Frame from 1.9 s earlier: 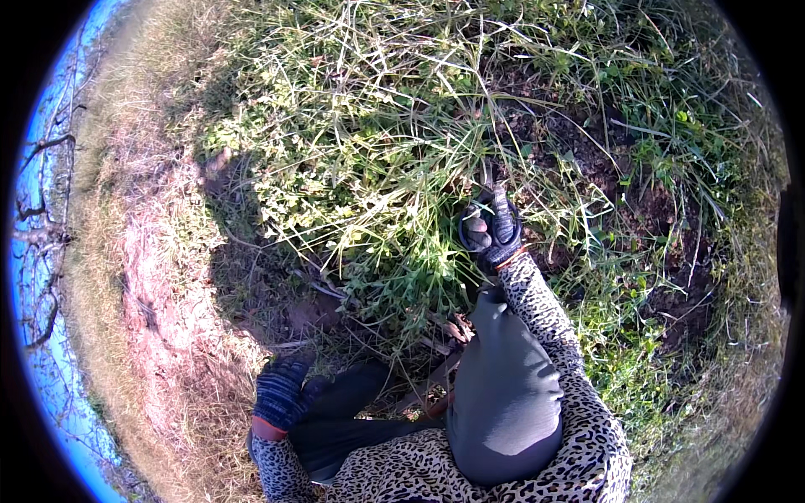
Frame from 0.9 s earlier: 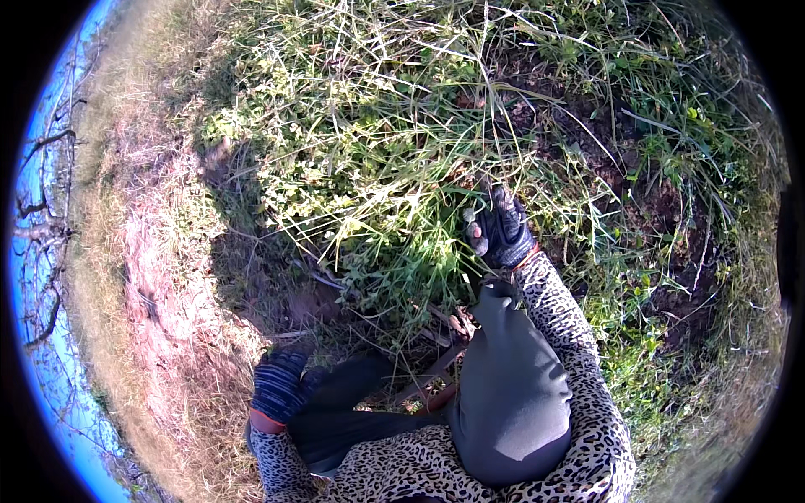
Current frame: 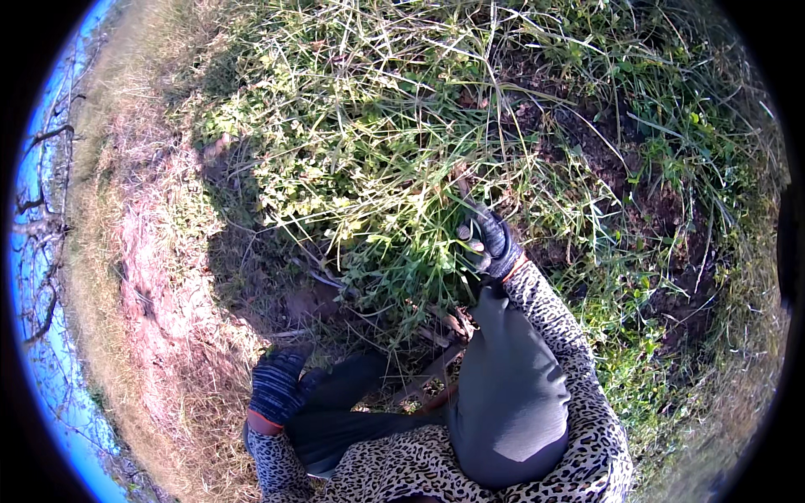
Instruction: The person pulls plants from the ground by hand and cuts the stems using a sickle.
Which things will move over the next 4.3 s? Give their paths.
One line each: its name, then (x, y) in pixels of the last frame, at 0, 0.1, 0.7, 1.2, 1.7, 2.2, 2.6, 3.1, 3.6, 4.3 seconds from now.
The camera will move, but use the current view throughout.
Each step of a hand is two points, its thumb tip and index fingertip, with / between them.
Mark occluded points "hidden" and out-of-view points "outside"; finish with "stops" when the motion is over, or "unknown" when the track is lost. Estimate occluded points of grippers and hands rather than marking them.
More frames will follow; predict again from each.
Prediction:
dark-handled metal shears: (470, 206) (481, 196) (570, 228) (633, 256) (520, 252) (491, 205) (482, 183) (475, 172) (471, 159) (470, 205)
left hand: (319, 374)/(308, 346) (317, 373)/(306, 346) (278, 393)/(262, 371) (261, 427)/(243, 413) (283, 454)/(262, 449) (272, 448)/(254, 445) (269, 447)/(254, 442) stops
right hand: (481, 208)/(460, 203) (491, 192)/(475, 195) (624, 288)/(597, 287) (625, 249)/(610, 257) (496, 261)/(501, 266) (513, 205)/(484, 222) (510, 181)/(469, 179) (499, 171)/(467, 160) (492, 159)/(468, 151) (501, 203)/(466, 196)

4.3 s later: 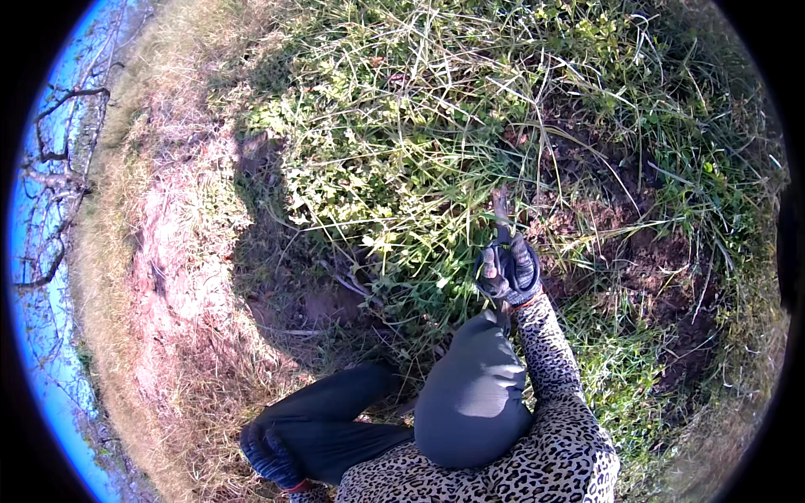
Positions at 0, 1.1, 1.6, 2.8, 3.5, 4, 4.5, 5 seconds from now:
dark-handled metal shears: (503, 231) (501, 227) (508, 203) (507, 188) (508, 225) (506, 199) (501, 199) (541, 179)
right hand: (531, 233)/(500, 223) (523, 231)/(496, 203) (524, 205)/(503, 182) (516, 183)/(494, 198) (524, 226)/(497, 224) (521, 189)/(498, 189) (505, 193)/(484, 217) (562, 176)/(544, 167)

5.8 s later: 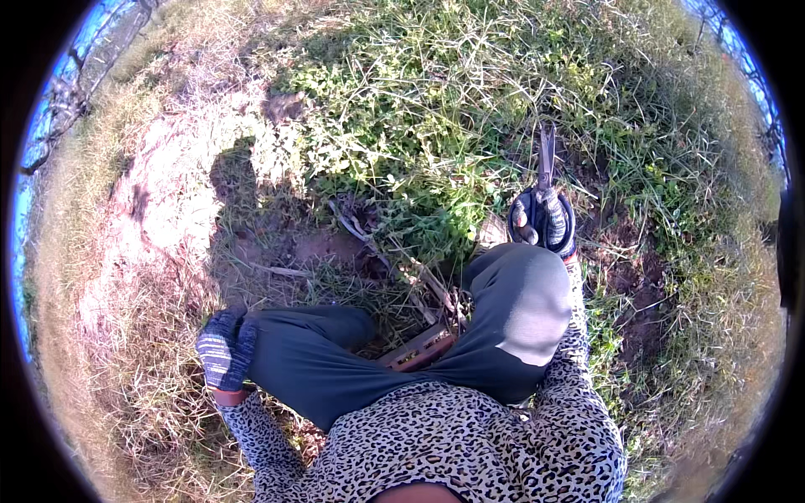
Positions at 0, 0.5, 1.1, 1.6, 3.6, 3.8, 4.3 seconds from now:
dark-handled metal shears: (543, 185) (517, 223) (516, 234) (517, 228) (477, 216) (469, 209) (474, 206)
handful of long grass blades: hidden hidden (437, 173) (316, 192) hidden hidden hidden
left hand: (250, 325)/(241, 308) (408, 215)/(405, 192) (446, 192)/(443, 188) (285, 194)/(290, 191) (457, 185)/(444, 184) (458, 184)/(446, 183) (446, 185)/(447, 190)
right hand: (556, 225)/(552, 202) (526, 235)/(517, 221) (518, 240)/(509, 228) (516, 240)/(502, 237) (492, 217)/(471, 216) (479, 205)/(457, 215) (483, 206)/(462, 205)

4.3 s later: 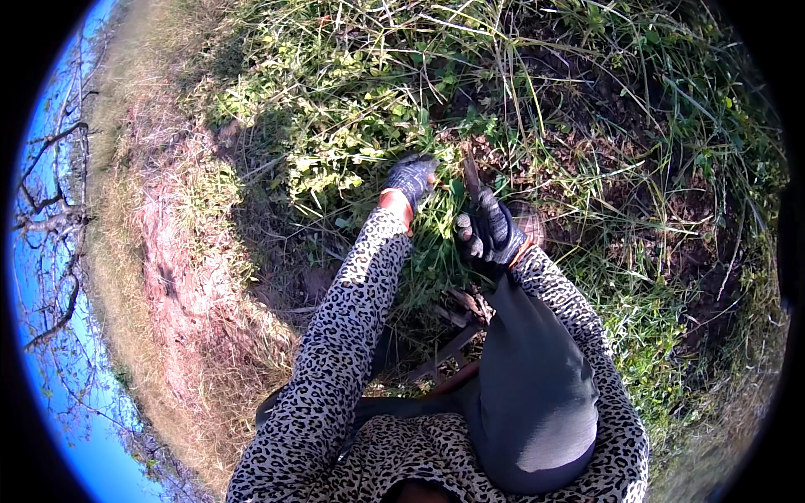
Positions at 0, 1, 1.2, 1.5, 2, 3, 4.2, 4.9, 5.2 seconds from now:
dark-handled metal shears: (474, 190) (483, 184) (494, 182) (513, 202) (517, 198) (511, 196) stops
small tuft of green grass: (428, 161) (269, 284) hidden hidden hidden hidden hidden hidden hidden
small leafy weed sprig: hidden hidden hidden hidden hidden hidden (427, 176) (300, 270) (251, 350)
left hand: (434, 159)/(439, 164) (284, 292)/(272, 284) (279, 311)/(250, 305) (385, 237)/(372, 220) (457, 218)/(454, 185) (360, 230)/(353, 218) (424, 181)/(419, 184) (292, 273)/(298, 263) (238, 341)/(235, 341)
right hand: (485, 191)/(460, 188) (516, 177)/(489, 168) (528, 181)/(501, 183) (534, 200)/(508, 221) (528, 201)/(509, 179) (526, 198)/(508, 187) (526, 190)/(503, 163) (530, 195)/(506, 171) (516, 196)/(492, 175)

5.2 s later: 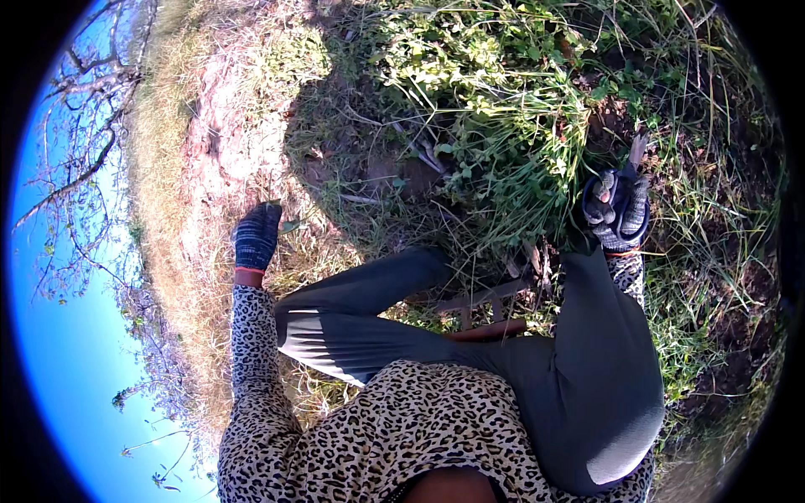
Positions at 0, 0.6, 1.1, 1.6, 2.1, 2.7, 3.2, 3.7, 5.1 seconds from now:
dark-handled metal shears: (628, 174) (633, 169) (596, 182) (589, 171) (582, 147) (588, 152) (598, 175) (598, 171) (604, 155)
small bunch of weed stems: hidden hidden hidden hidden hidden hidden hidden (573, 100) (386, 185)
left hand: (277, 211)/(273, 211) (447, 155)/(447, 132) (576, 128)/(563, 99) (561, 113)/(555, 103) (573, 116)/(559, 112) (346, 234)/(342, 226) (552, 141)/(546, 120) (578, 119)/(564, 107) (375, 219)/(371, 213)
right hand: (640, 178)/(623, 145) (656, 180)/(628, 175) (624, 199)/(588, 175) (609, 179)/(584, 159) (594, 150)/(577, 160) (600, 161)/(576, 151) (615, 179)/(589, 173) (606, 180)/(576, 197) (618, 159)/(600, 151)

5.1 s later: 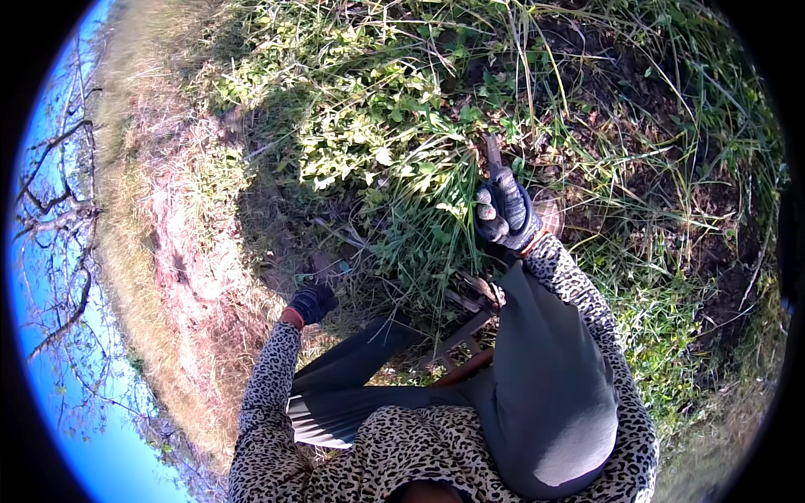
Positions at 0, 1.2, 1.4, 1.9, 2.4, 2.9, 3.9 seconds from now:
dark-handled metal shears: (496, 172) (499, 187) (488, 185) (480, 183) (472, 181) (498, 175) (502, 193)
bunch of thin grass stems: hidden hidden hidden (459, 152) (456, 163) (356, 254) hidden
left hand: (333, 306)/(329, 301) (442, 142)/(443, 139) (445, 138)/(438, 138) (467, 155)/(455, 156) (463, 169)/(453, 171) (350, 268)/(345, 267) (478, 180)/(452, 166)
right hand: (511, 168)/(490, 170) (516, 187)/(483, 215) (503, 185)/(476, 201) (485, 187)/(464, 182) (472, 223)/(465, 184) (502, 173)/(487, 205) (522, 197)/(494, 204)

